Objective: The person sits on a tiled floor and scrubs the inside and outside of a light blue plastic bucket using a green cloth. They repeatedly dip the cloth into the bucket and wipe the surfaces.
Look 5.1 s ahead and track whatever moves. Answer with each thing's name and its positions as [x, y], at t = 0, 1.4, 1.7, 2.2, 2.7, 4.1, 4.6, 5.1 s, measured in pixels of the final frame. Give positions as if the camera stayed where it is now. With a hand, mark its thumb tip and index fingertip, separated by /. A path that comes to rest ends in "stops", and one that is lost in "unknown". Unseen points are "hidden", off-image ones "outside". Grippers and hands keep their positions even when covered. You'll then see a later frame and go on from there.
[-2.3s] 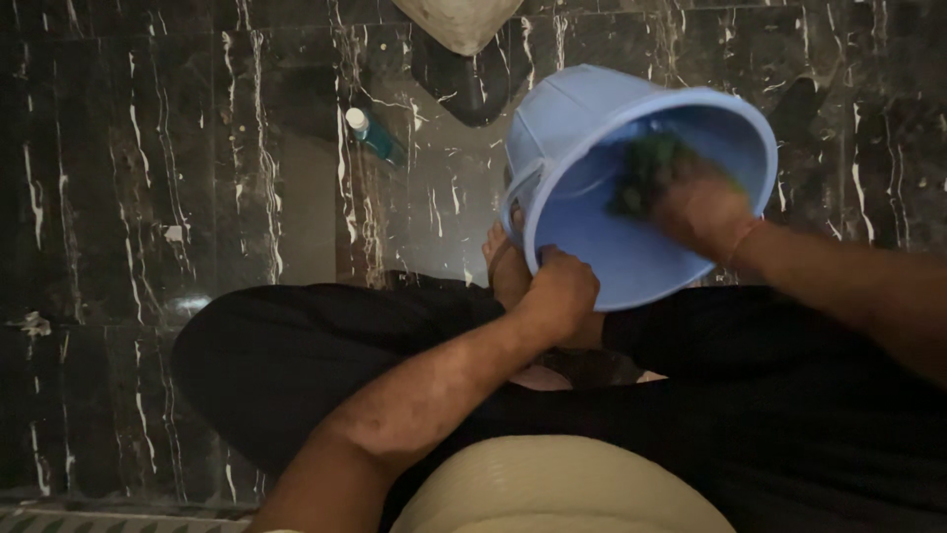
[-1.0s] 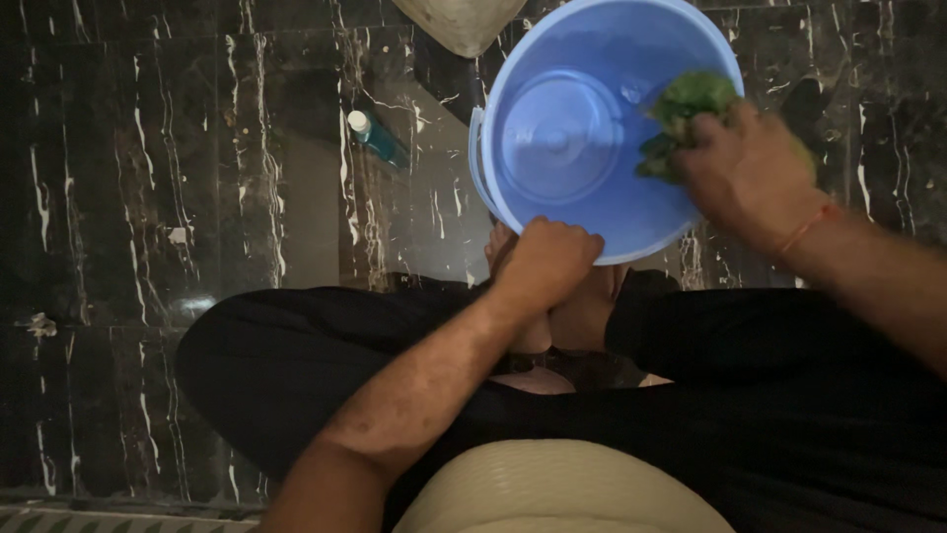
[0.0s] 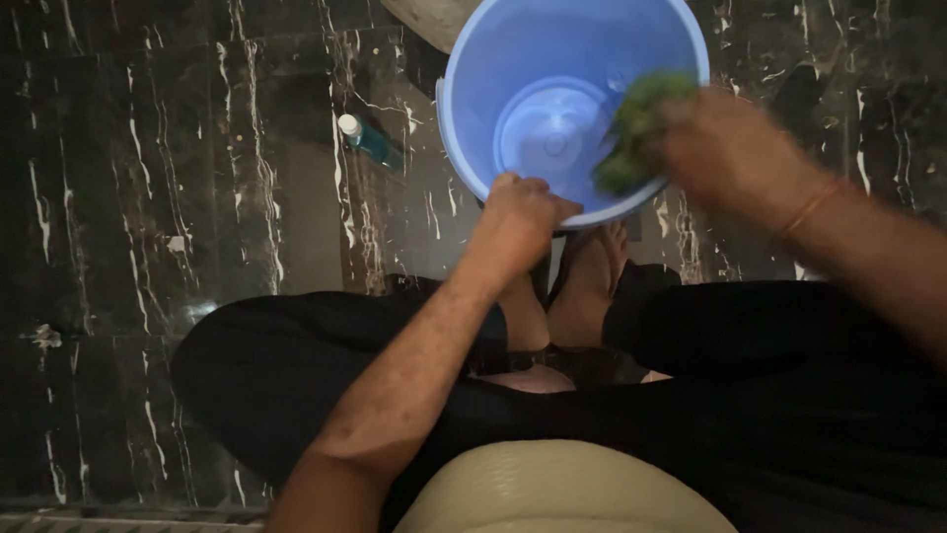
light blue plastic bucket: [574, 104] [577, 88] [582, 84] [593, 89] stops
green cloth: [639, 130] [609, 175] [653, 135] [613, 171] [604, 178] [663, 117] [652, 144] [617, 170]
left hand: [551, 213]/[576, 212] [584, 226]/[577, 192] [553, 200]/[556, 195] [539, 189]/[542, 195] [556, 201]/[574, 191] [531, 189]/[539, 188] [535, 189]/[538, 190] [569, 215]/[568, 218]
right hand: [672, 185]/[643, 170] [624, 218]/[604, 188] [678, 165]/[647, 137] [640, 211]/[602, 178] [614, 212]/[583, 192] [678, 164]/[660, 142] [677, 178]/[671, 162] [641, 209]/[620, 188]

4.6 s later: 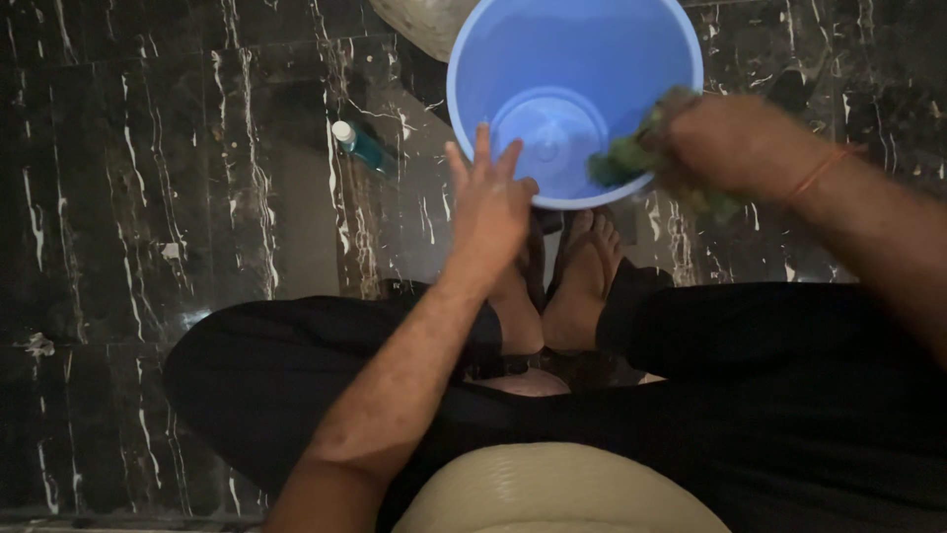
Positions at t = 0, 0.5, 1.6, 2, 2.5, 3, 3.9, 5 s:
light blue plastic bucket: [574, 89] [578, 93] [596, 94] [589, 92] [578, 93] [574, 97] [574, 108] [633, 172]
green cloth: [642, 145] [609, 172] [612, 173] [658, 130] [640, 142] [614, 165] [638, 149] [601, 224]
left hand: [528, 191]/[531, 192] [562, 217]/[561, 220] [563, 224]/[563, 205] [521, 184]/[533, 180] [520, 197]/[534, 192] [537, 198]/[542, 202] [552, 240]/[544, 219] [540, 176]/[517, 179]
right hand: [667, 179]/[662, 163] [633, 209]/[612, 190] [622, 209]/[596, 186] [688, 171]/[673, 153] [658, 179]/[635, 160] [643, 202]/[611, 178] [655, 173]/[629, 167] [604, 248]/[613, 239]

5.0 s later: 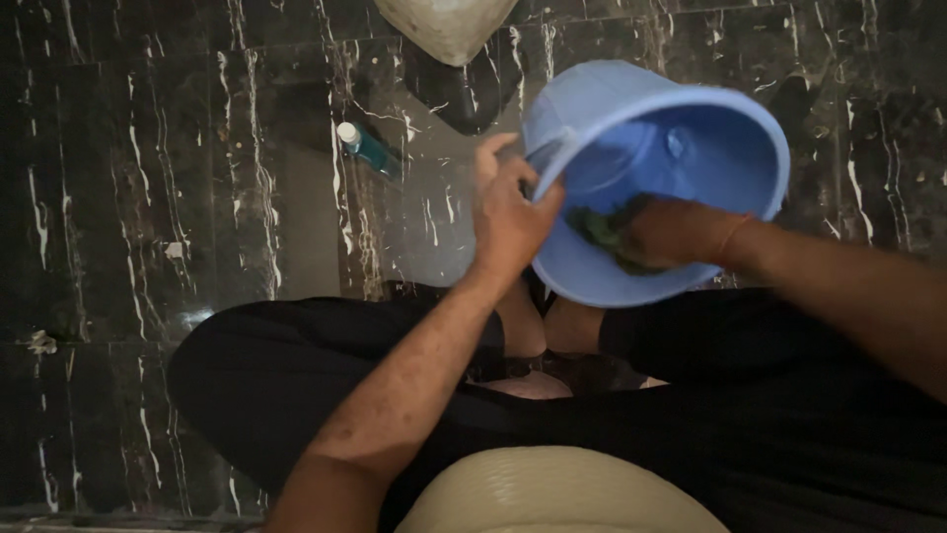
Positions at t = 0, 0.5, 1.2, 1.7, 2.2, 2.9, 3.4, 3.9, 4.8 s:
light blue plastic bucket: [651, 181] [647, 178] [613, 165] [602, 148] [625, 143] [630, 148] [616, 146] [619, 144] [616, 135]
green cloth: [614, 230] [612, 203] hidden hidden [549, 152] [587, 100] [551, 180] [557, 130] [648, 37]
left hand: [555, 183]/[533, 186] [560, 210]/[551, 136] [587, 184]/[560, 107] [580, 128]/[574, 51] [646, 63]/[649, 29] [661, 69]/[665, 39] [660, 55]/[638, 22] [664, 47]/[634, 32] [646, 20]/[613, 22]
right hand: [617, 255]/[625, 244] [621, 248]/[604, 211] [600, 153]/[579, 123] [543, 143]/[519, 124] [547, 175]/[554, 162] [636, 29]/[596, 8] [546, 162]/[556, 148] [558, 82]/[529, 75] [664, 22]/[640, 4]

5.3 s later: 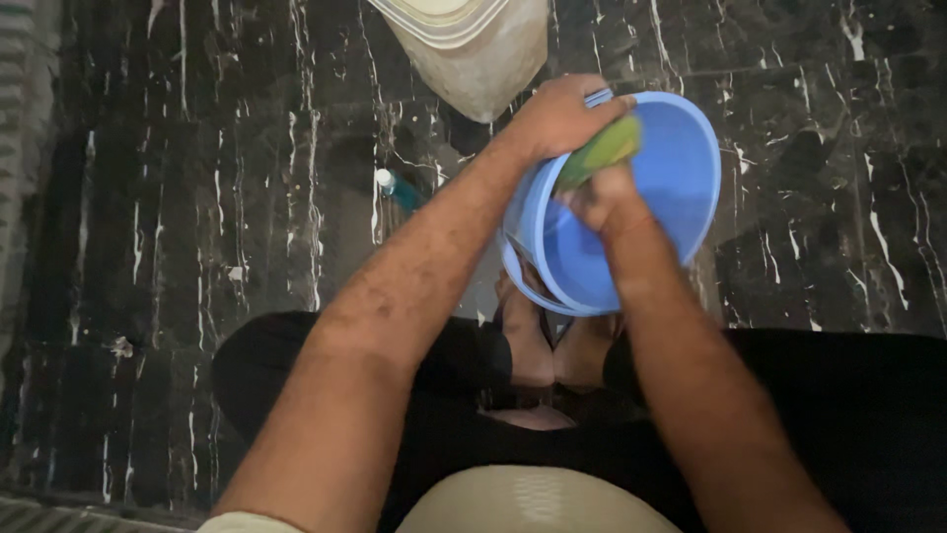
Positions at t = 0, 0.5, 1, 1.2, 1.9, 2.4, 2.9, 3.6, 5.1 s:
light blue plastic bucket: [613, 201] [610, 197] [615, 200] [606, 207] [616, 243] [714, 188] [739, 180] [635, 219] [614, 238]
green cloth: [599, 152] [642, 125] [590, 160] [650, 129] [581, 207] [601, 232] [687, 105] [600, 214] [587, 203]
left hand: [630, 105]/[612, 105] [632, 101]/[605, 103] [625, 100]/[596, 105] [612, 105]/[583, 106] [612, 160]/[631, 118] [584, 181]/[586, 106] [567, 225]/[569, 131] [565, 230]/[578, 166] [646, 134]/[628, 127]
right hand: [598, 121]/[562, 123] [655, 104]/[625, 98] [592, 127]/[573, 125] [663, 110]/[641, 102] [587, 157]/[567, 148] [578, 161]/[554, 139] [694, 12]/[636, 4] [593, 186]/[567, 184] [606, 247]/[608, 227]

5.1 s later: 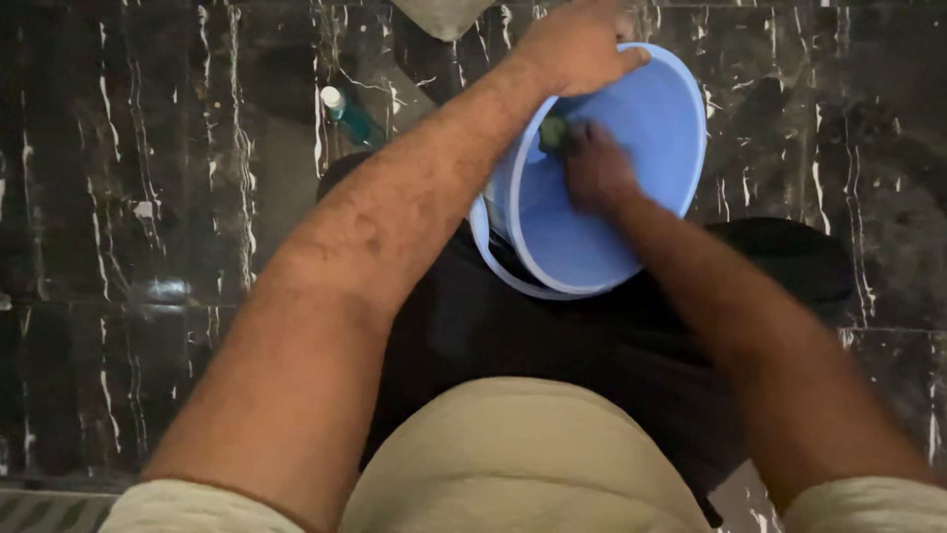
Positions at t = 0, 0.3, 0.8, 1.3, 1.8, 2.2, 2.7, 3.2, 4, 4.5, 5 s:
light blue plastic bucket: [595, 170] [597, 170] [594, 174] [590, 175] [586, 178] [586, 179] [587, 178] [581, 182] stops
green cloth: [556, 136] [560, 139] [565, 143] [544, 226] [566, 203] [544, 236] [545, 225] [598, 182] [552, 155] [649, 116] [607, 106]
left hand: [644, 59]/[622, 51] [647, 59]/[630, 41] [640, 64]/[621, 50] [640, 67]/[621, 51] [640, 69]/[624, 52] [641, 72]/[626, 49] [646, 70]/[628, 49] [638, 80]/[620, 56] [645, 68]/[621, 56] [632, 38]/[622, 48] [623, 28]/[606, 58]
right hand: [572, 184]/[574, 164] [479, 200]/[475, 180] [586, 182]/[581, 163] [561, 232]/[545, 222] [578, 221]/[574, 208] [565, 241]/[555, 226] [558, 254]/[559, 236] [628, 210]/[629, 205] [568, 130]/[544, 127] [695, 117]/[654, 92] [622, 103]/[603, 92]

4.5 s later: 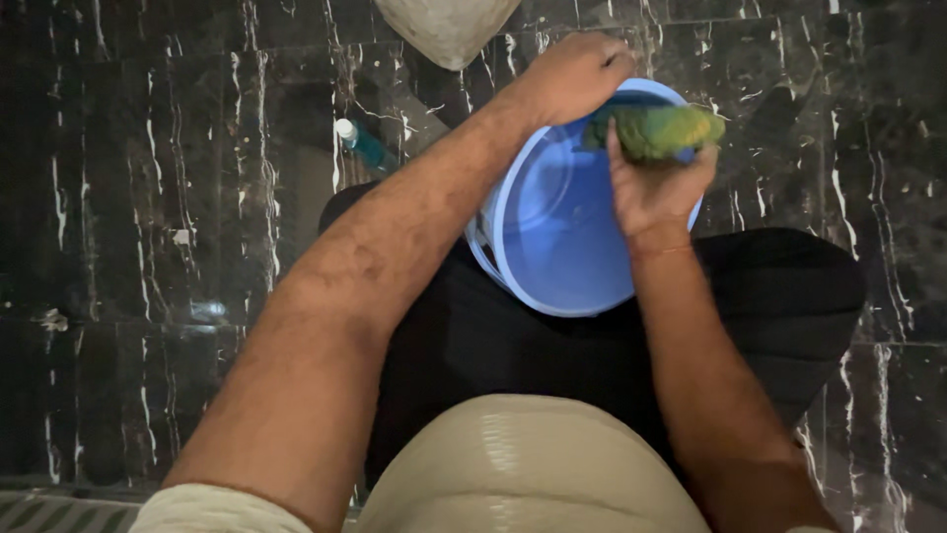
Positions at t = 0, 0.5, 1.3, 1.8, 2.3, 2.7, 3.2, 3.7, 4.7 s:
light blue plastic bucket: [586, 197] [586, 200] [586, 198] [588, 200] [588, 202] [590, 201] [575, 205] [536, 194] [537, 189]
green cloth: [656, 132] [612, 125] [577, 134] [592, 127] [643, 122] [515, 222] [622, 127] hidden hidden
left hand: [632, 59]/[624, 68] [622, 51]/[609, 79] [620, 42]/[606, 79] [622, 43]/[613, 79] [625, 63]/[611, 79] [632, 87]/[611, 87] [582, 94]/[570, 82] [544, 98]/[535, 78] [526, 123]/[547, 77]
right hand: [702, 131]/[659, 108] [627, 121]/[607, 112] [583, 141]/[567, 135] [596, 135]/[576, 129] [657, 126]/[636, 114] [513, 220]/[499, 222] [629, 127]/[604, 110] [492, 225]/[478, 202] [501, 242]/[497, 234]

